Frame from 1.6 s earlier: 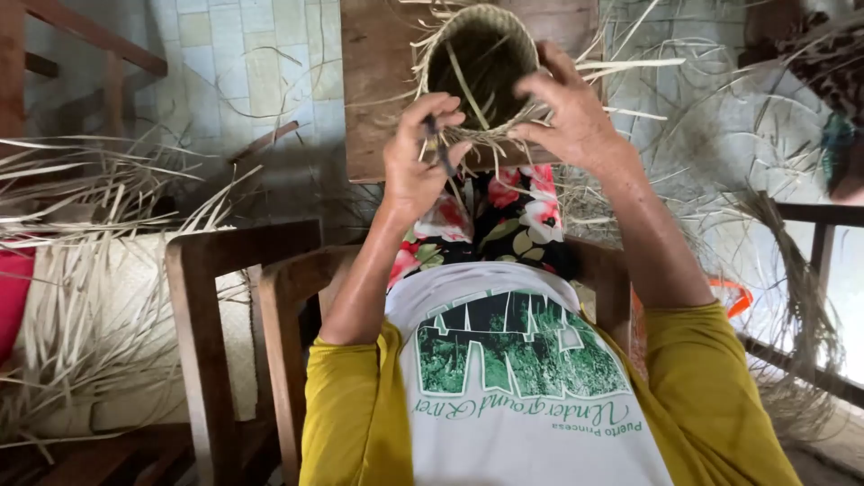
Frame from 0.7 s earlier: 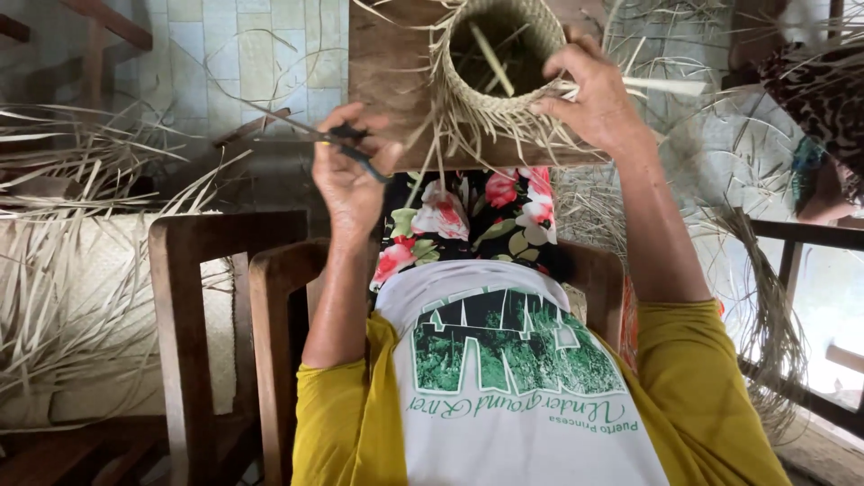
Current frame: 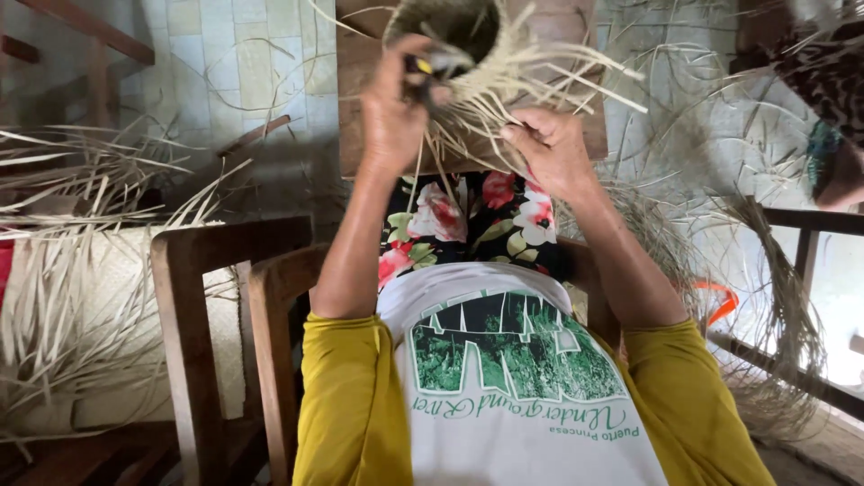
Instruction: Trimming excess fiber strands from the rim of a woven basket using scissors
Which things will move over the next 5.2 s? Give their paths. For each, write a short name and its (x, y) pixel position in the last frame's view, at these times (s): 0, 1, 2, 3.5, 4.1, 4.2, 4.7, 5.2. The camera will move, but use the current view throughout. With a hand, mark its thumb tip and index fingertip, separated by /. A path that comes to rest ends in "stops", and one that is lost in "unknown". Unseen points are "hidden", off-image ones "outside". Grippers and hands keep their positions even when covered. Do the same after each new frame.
round woven straw basket: (459, 47) (443, 52) (485, 73) (467, 62) (444, 88) (447, 96) (445, 97) (437, 92)
black-handled scissors: (424, 65) (377, 27) (339, 152) (415, 40) (445, 97) (453, 99) (421, 117) (430, 196)
left hand: (441, 85)/(434, 46) (414, 45)/outside (388, 153)/(349, 130) (435, 63)/(404, 14) (450, 116)/(435, 73) (454, 115)/(441, 76) (441, 148)/(396, 82) (417, 244)/(443, 221)
right hand: (504, 131)/(498, 121) (503, 81)/(494, 63) (523, 135)/(522, 148) (531, 64)/(520, 64) (484, 141)/(476, 149) (492, 141)/(485, 135) stops

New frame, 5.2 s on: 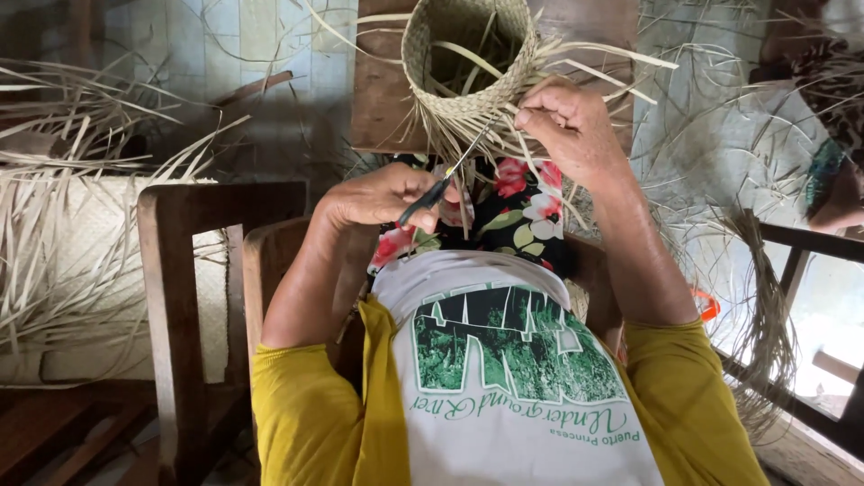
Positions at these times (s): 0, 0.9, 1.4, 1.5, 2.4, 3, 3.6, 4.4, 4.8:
round woven straw basket: (470, 61) (463, 61) (462, 44) (465, 56) (460, 60) (464, 57) (486, 54) (487, 56) (505, 64)
black-handled scissors: (450, 174) (459, 157) (453, 148) (459, 157) (467, 146) (436, 110) (467, 78) (457, 100) (455, 102)
long pale fiber strand: hidden hidden hidden hidden (514, 175) (518, 178) hidden hidden (518, 14)
left hand: (433, 224)/(459, 202) (443, 207)/(466, 194) (437, 195)/(465, 186) (441, 207)/(469, 196) (450, 190)/(469, 179) (452, 169)/(454, 159) (475, 108)/(458, 61) (476, 131)/(455, 81) (482, 135)/(457, 88)
right hand: (520, 117)/(516, 120) (519, 111)/(515, 128) (515, 104)/(511, 114) (523, 111)/(518, 122) (508, 119)/(509, 134) (527, 101)/(524, 122) (511, 128)/(512, 142) (628, 31)/(615, 38) (501, 114)/(502, 118)

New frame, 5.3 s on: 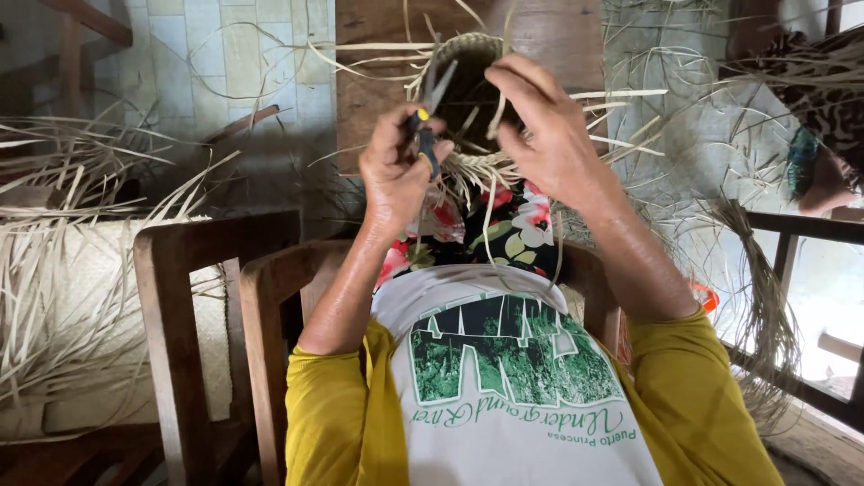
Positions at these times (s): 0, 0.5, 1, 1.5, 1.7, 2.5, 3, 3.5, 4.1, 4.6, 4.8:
round woven straw basket: (475, 97) (482, 93) (482, 93) (482, 93) (482, 93) (482, 93) (486, 105) (497, 97) (475, 77) (461, 73) (462, 73)
black-handled scissors: (423, 115) (363, 112) (217, 19) (287, 66) (412, 91) (337, 93) (391, 89) (382, 105) (424, 88) (368, 63) (374, 56)
long pale fiber strand: (502, 88) (447, 161) (484, 120) (529, 68) (550, 44) (461, 56) hidden hidden hidden hidden hidden
left hand: (451, 147)/(421, 114) (446, 139)/(422, 116) (297, 20)/(273, 15) (326, 86)/(341, 50) (475, 119)/(457, 65) (416, 96)/(374, 68) (445, 98)/(412, 62) (438, 106)/(407, 73) (458, 113)/(442, 76) (420, 91)/(399, 68) (427, 84)/(400, 64)
right hand: (509, 117)/(495, 72) (463, 189)/(456, 195) outside/(622, 1) outside (538, 58)/(520, 59) (516, 62)/(501, 67) (484, 114)/(484, 101) (551, 112)/(545, 121) (484, 142)/(482, 142) (501, 138)/(492, 139) (507, 132)/(491, 121)

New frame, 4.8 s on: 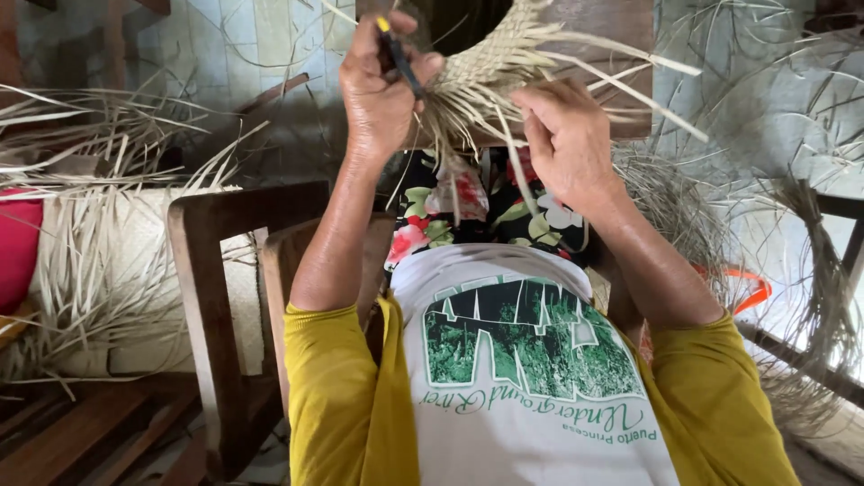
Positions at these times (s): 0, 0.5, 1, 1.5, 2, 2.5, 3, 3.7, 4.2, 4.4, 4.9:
round woven straw basket: (479, 43) (494, 54) (497, 65) (487, 53) (475, 59) (490, 46) (481, 45) (479, 40) (481, 42) (484, 41) (486, 63)
black-handled scissors: (383, 27) (457, 32) (492, 47) (452, 142) (444, 154) (448, 160) (461, 162) (470, 145) (476, 141) (470, 142) (397, 41)
left hand: (441, 57)/(411, 36) (473, 62)/(449, 33) (476, 68)/(474, 31) (462, 203)/(455, 171) (444, 211)/(460, 176) (441, 218)/(469, 185) (440, 210)/(478, 197) (448, 187)/(487, 180) (459, 183)/(491, 178) (459, 191)/(475, 185) (447, 70)/(411, 39)
right hand: (529, 108)/(511, 96) (511, 100)/(507, 99) (519, 106)/(520, 114) (532, 100)/(528, 102) (521, 107)/(542, 122) (518, 108)/(523, 105) (521, 105)/(522, 102) (516, 107)/(517, 102) (516, 110)/(515, 106) (525, 108)/(518, 102) (518, 147)/(510, 145)

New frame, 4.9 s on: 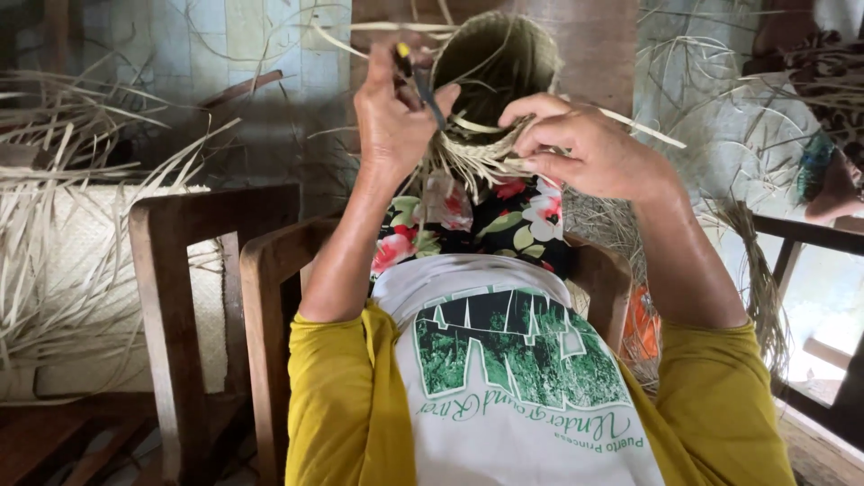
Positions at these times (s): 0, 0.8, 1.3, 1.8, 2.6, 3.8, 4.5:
round woven straw basket: (494, 81) (500, 93) (516, 95) (509, 101) (524, 93) (505, 90) (526, 93)
black-handled scissors: (404, 51) (430, 45) (442, 54) (441, 50) (451, 48) (434, 29) (478, 99)
long pale fiber strand: hidden hidden (428, 32) (333, 114) (554, 49) hidden hidden
left hand: (452, 84)/(419, 51) (448, 89)/(430, 41) (468, 92)/(442, 47) (469, 88)/(445, 43) (477, 88)/(452, 40) (460, 62)/(429, 26) (484, 119)/(488, 81)

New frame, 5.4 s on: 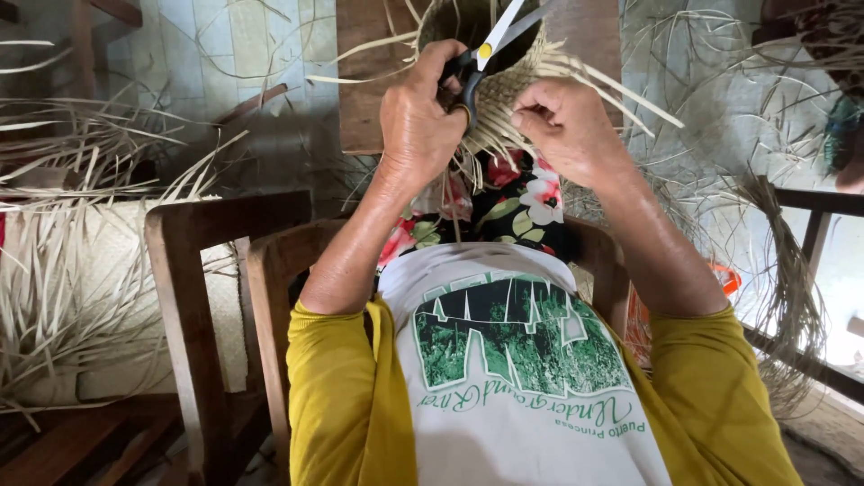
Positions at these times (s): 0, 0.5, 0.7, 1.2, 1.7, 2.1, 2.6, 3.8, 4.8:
round woven straw basket: (489, 65) (482, 65) (481, 64) (469, 47) (470, 41) (469, 39) (466, 45) (331, 153) (506, 72)
black-handled scissors: (483, 53) (467, 41) (425, 47) (463, 164) (469, 153) (470, 144) (471, 140) hidden (412, 98)
left hand: (456, 101)/(463, 52) (475, 98)/(458, 47) (454, 99)/(417, 30) (444, 209)/(479, 198) (449, 194)/(483, 188) (452, 185)/(483, 180) (456, 179)/(487, 173) (168, 226)/(101, 214) (445, 102)/(430, 66)
right hand: (516, 120)/(514, 124) (510, 106)/(512, 108) (515, 91)/(515, 91) (512, 92)/(516, 93) (512, 90)/(515, 90) (513, 92)/(511, 94) (505, 95)/(507, 97) (142, 165)/(98, 93) (572, 119)/(546, 97)

